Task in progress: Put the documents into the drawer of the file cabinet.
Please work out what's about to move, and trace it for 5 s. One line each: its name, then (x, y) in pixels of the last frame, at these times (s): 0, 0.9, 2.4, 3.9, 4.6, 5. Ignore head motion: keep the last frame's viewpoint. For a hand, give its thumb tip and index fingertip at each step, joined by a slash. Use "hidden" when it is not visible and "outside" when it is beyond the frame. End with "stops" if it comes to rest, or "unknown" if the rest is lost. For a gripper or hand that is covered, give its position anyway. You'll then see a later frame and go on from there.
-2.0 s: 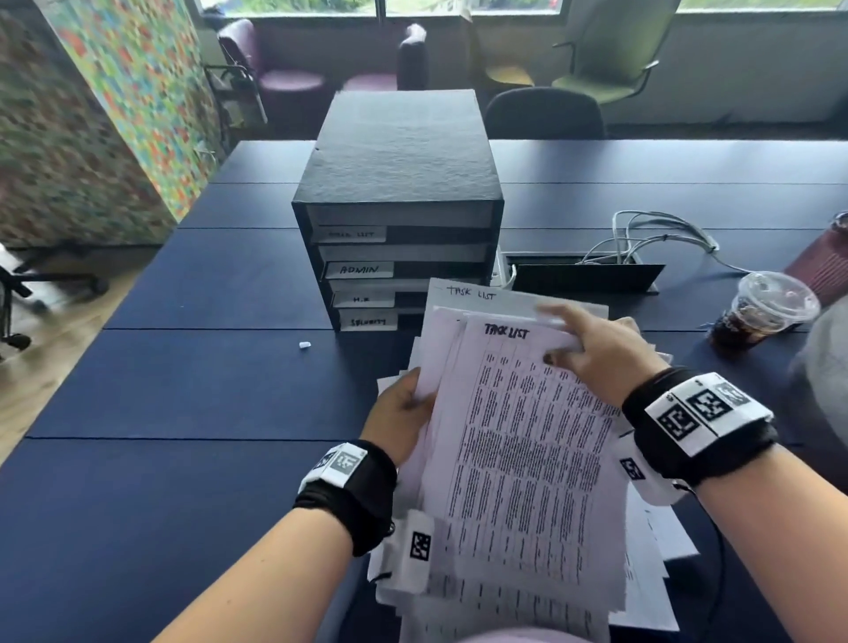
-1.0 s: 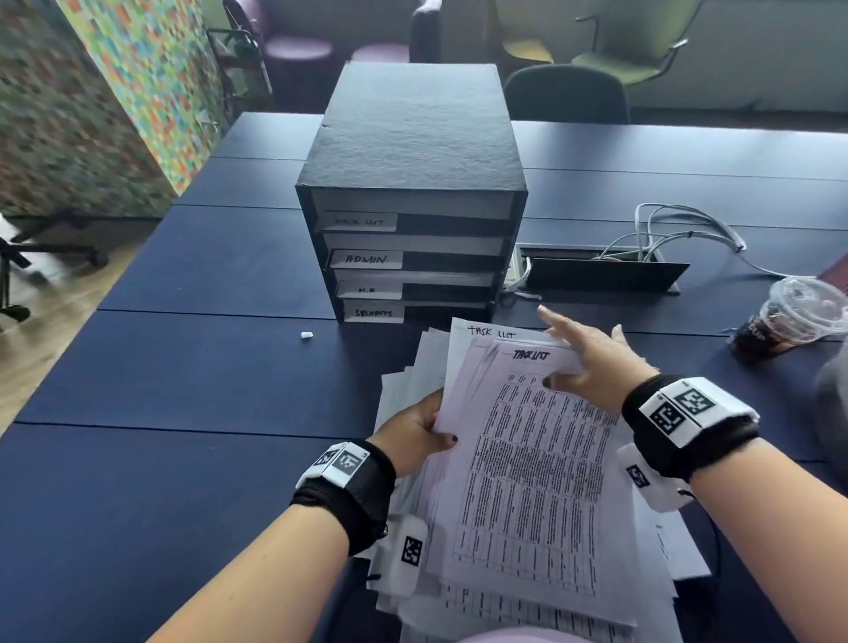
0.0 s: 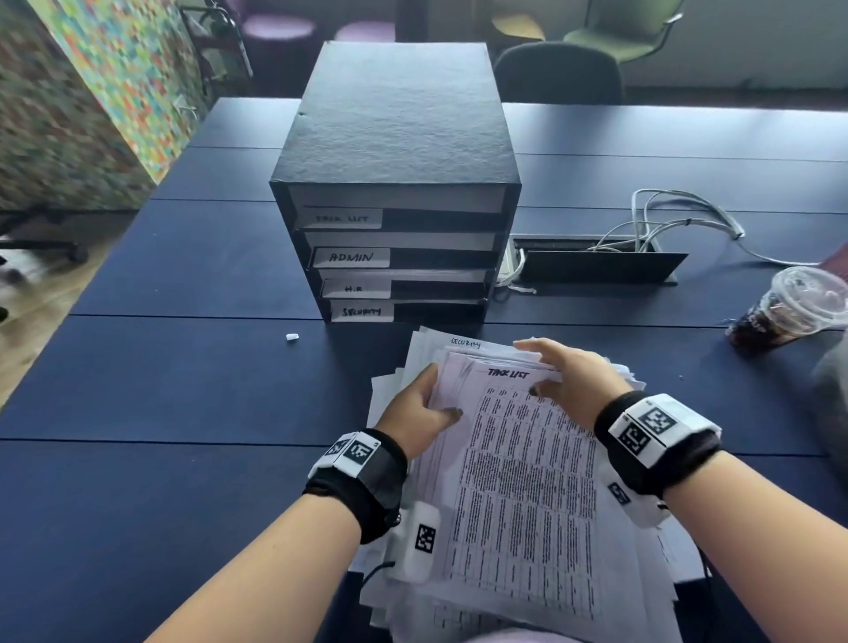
stack of task list papers: (527, 488) (525, 503) (522, 480) (530, 500) (612, 525) (619, 518)
single sheet headed Task List: hidden hidden hidden (432, 353) (456, 496) (472, 478)
printed table sheet without heading: hidden hidden (430, 333) (520, 364) stops
left hand: (453, 409)/(459, 375) (417, 427)/(449, 404) (383, 344)/(389, 348) (410, 356)/(420, 352) (450, 571)/(443, 570) (399, 439)/(372, 432)
right hand: (533, 386)/(516, 342) (528, 406)/(536, 402) (528, 378)/(523, 366) (566, 398)/(574, 391) (631, 419)/(639, 419) (624, 416)/(621, 388)

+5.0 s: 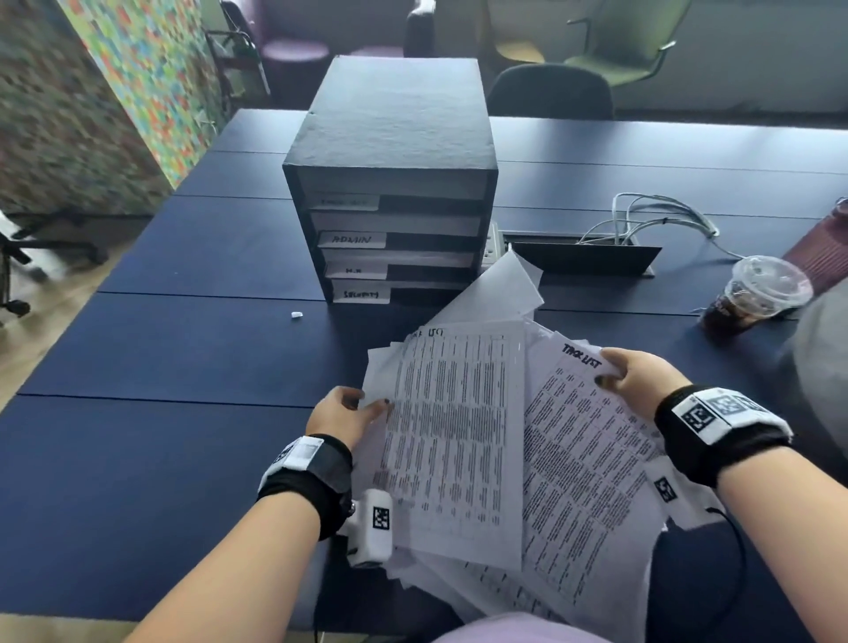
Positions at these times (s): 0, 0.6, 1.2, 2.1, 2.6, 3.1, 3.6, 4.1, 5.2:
stack of task list papers: (587, 475) (559, 466) (551, 447) (488, 431) (443, 335) (460, 338) (482, 275) (459, 333) (465, 308)
single sheet headed Task List: (454, 437) (426, 450) (455, 421) (476, 433) hidden hidden hidden hidden hidden
left hand: (389, 399)/(365, 396) (395, 395)/(351, 385) (387, 346)/(393, 345) (432, 356)/(428, 340) (361, 314)/(354, 299) (375, 307)/(373, 285) (361, 319)/(355, 299) (390, 340)/(375, 317) (363, 296)/(348, 274)
right hand: (592, 381)/(592, 360) (557, 372)/(559, 361) (540, 342)/(528, 340) (515, 327)/(518, 331) (520, 389)/(525, 370) (540, 420)/(533, 398) (592, 311)/(590, 300) (548, 333)/(538, 277) (565, 306)/(574, 290)

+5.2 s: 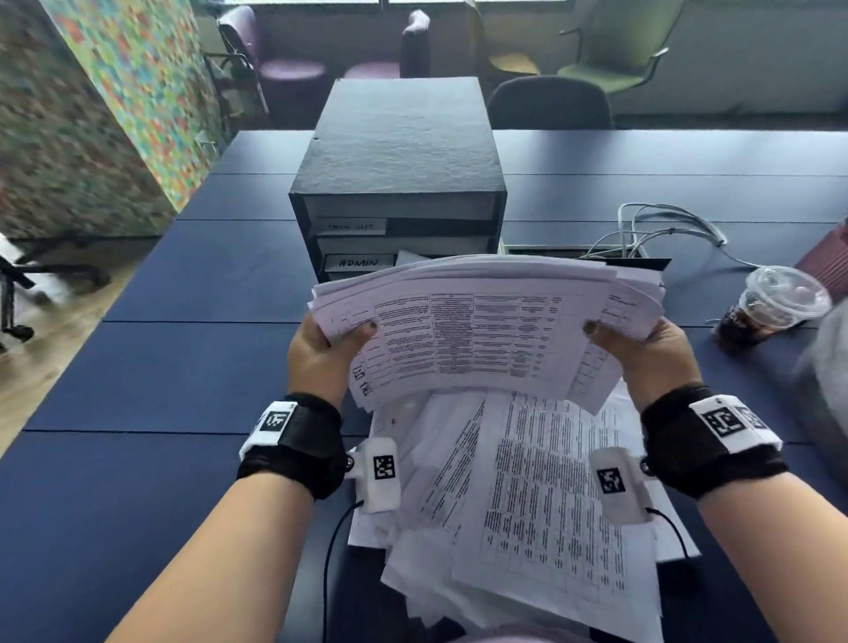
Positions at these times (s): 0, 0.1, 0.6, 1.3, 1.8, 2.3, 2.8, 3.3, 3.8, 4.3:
stack of task list papers: (480, 334) (481, 345) (482, 344) (477, 345) (481, 356) (479, 351) (496, 386) (521, 402) (519, 399) (526, 395)
printed table sheet without heading: (413, 257) (413, 257) (413, 257) (413, 257) (413, 257) (413, 257) (413, 257) (413, 257) (450, 262) (440, 236)
left hand: (375, 325)/(360, 304) (379, 325)/(348, 298) (369, 328)/(340, 289) (370, 348)/(365, 319) (381, 355)/(374, 330) (366, 369)/(367, 342) (393, 334)/(407, 312) (360, 326)/(368, 309) (403, 337)/(389, 327) (348, 287)/(350, 273)
right hand: (583, 329)/(592, 313) (584, 335)/(596, 312) (572, 362)/(582, 337) (576, 368)/(584, 355) (570, 384)/(581, 383) (584, 395)/(580, 357) (545, 339)/(545, 317) (573, 374)/(571, 377) (585, 386)/(571, 380) (593, 383)/(584, 378)

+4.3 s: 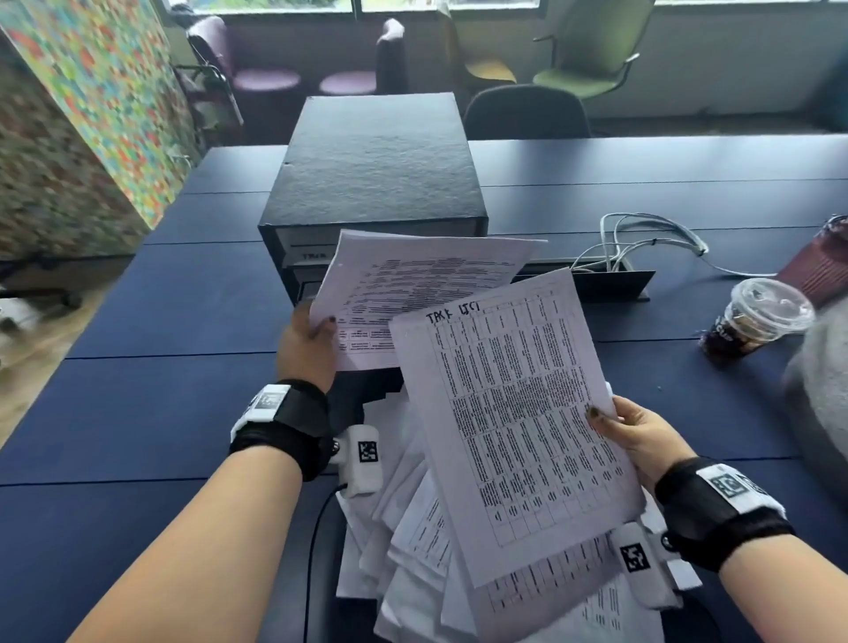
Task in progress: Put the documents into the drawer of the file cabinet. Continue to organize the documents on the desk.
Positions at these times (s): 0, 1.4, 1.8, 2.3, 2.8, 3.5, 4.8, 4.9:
stack of task list papers: (517, 424) (500, 437) (486, 421) (433, 422) (407, 375) (383, 314) (373, 241) (373, 242)
printed table sheet without heading: (417, 285) (380, 439) (380, 459) (485, 498) stops
left hand: (325, 319)/(327, 304) (351, 469)/(357, 470) (363, 474)/(361, 462) (353, 406)/(362, 401) (326, 355)/(333, 338) (309, 336)/(319, 331) (305, 267)/(321, 244) (316, 271)/(325, 245)
right hand: (585, 411)/(576, 404) (576, 448)/(557, 420) (550, 415)/(540, 405) (491, 425)/(488, 409) (472, 375)/(468, 367) (447, 265)/(461, 284) (435, 257)/(430, 242) (424, 267)/(424, 235)

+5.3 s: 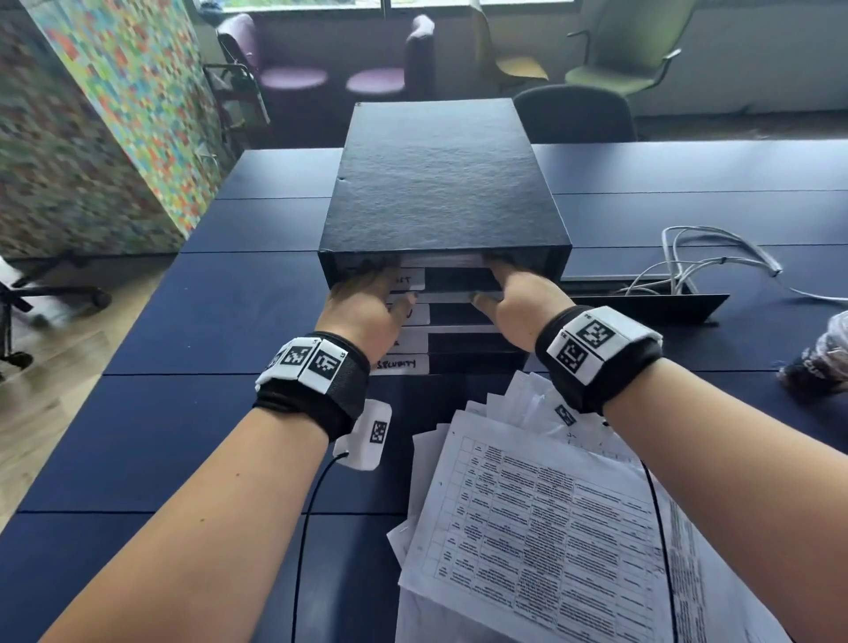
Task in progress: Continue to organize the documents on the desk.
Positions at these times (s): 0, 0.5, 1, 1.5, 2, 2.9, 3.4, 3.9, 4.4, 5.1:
printed table sheet without heading: (537, 537) (537, 537) (541, 534) (526, 463) (587, 513) (615, 583) (616, 559) (627, 602) (592, 564) (594, 575)
left hand: (409, 290)/(397, 250) (428, 396)/(444, 383) (442, 483)/(445, 473) (423, 462)/(429, 453) (484, 463)/(467, 428) (556, 470)/(552, 499) (541, 474)/(546, 466) (532, 498)/(514, 468) (521, 506)/(514, 453) (525, 504)/(537, 491)
right hand: (473, 292)/(483, 248) (521, 384)/(508, 356) (599, 512)/(593, 468) (652, 488)/(666, 446) (691, 462)/(669, 457) (686, 490)/(666, 487) (671, 452)/(656, 436) (654, 489)/(625, 461) (658, 477)/(645, 450) (638, 496)/(655, 494)

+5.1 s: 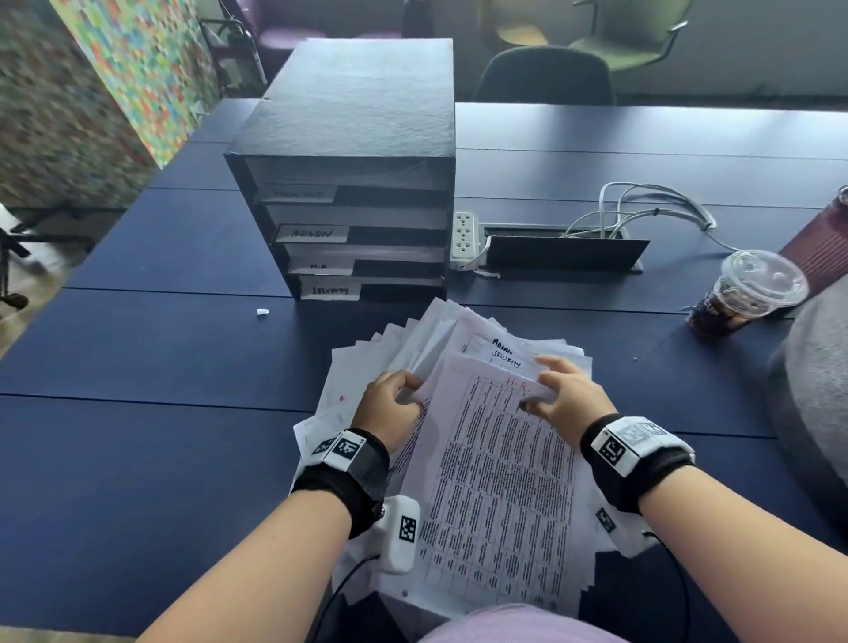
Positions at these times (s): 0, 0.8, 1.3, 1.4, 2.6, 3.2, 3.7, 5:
left hand: (415, 403)/(425, 391) (407, 422)/(435, 416) (443, 359)/(450, 381) (448, 364)/(450, 402) (401, 401)/(428, 401) (398, 393)/(417, 364) (408, 397)/(429, 393) (397, 393)/(428, 382)
right hand: (519, 403)/(535, 403) (516, 399)/(517, 394) (526, 384)/(530, 379) (527, 390)/(530, 386) (516, 396)/(519, 392) (517, 393)/(518, 391) (511, 399)/(504, 388) (520, 400)/(516, 390)

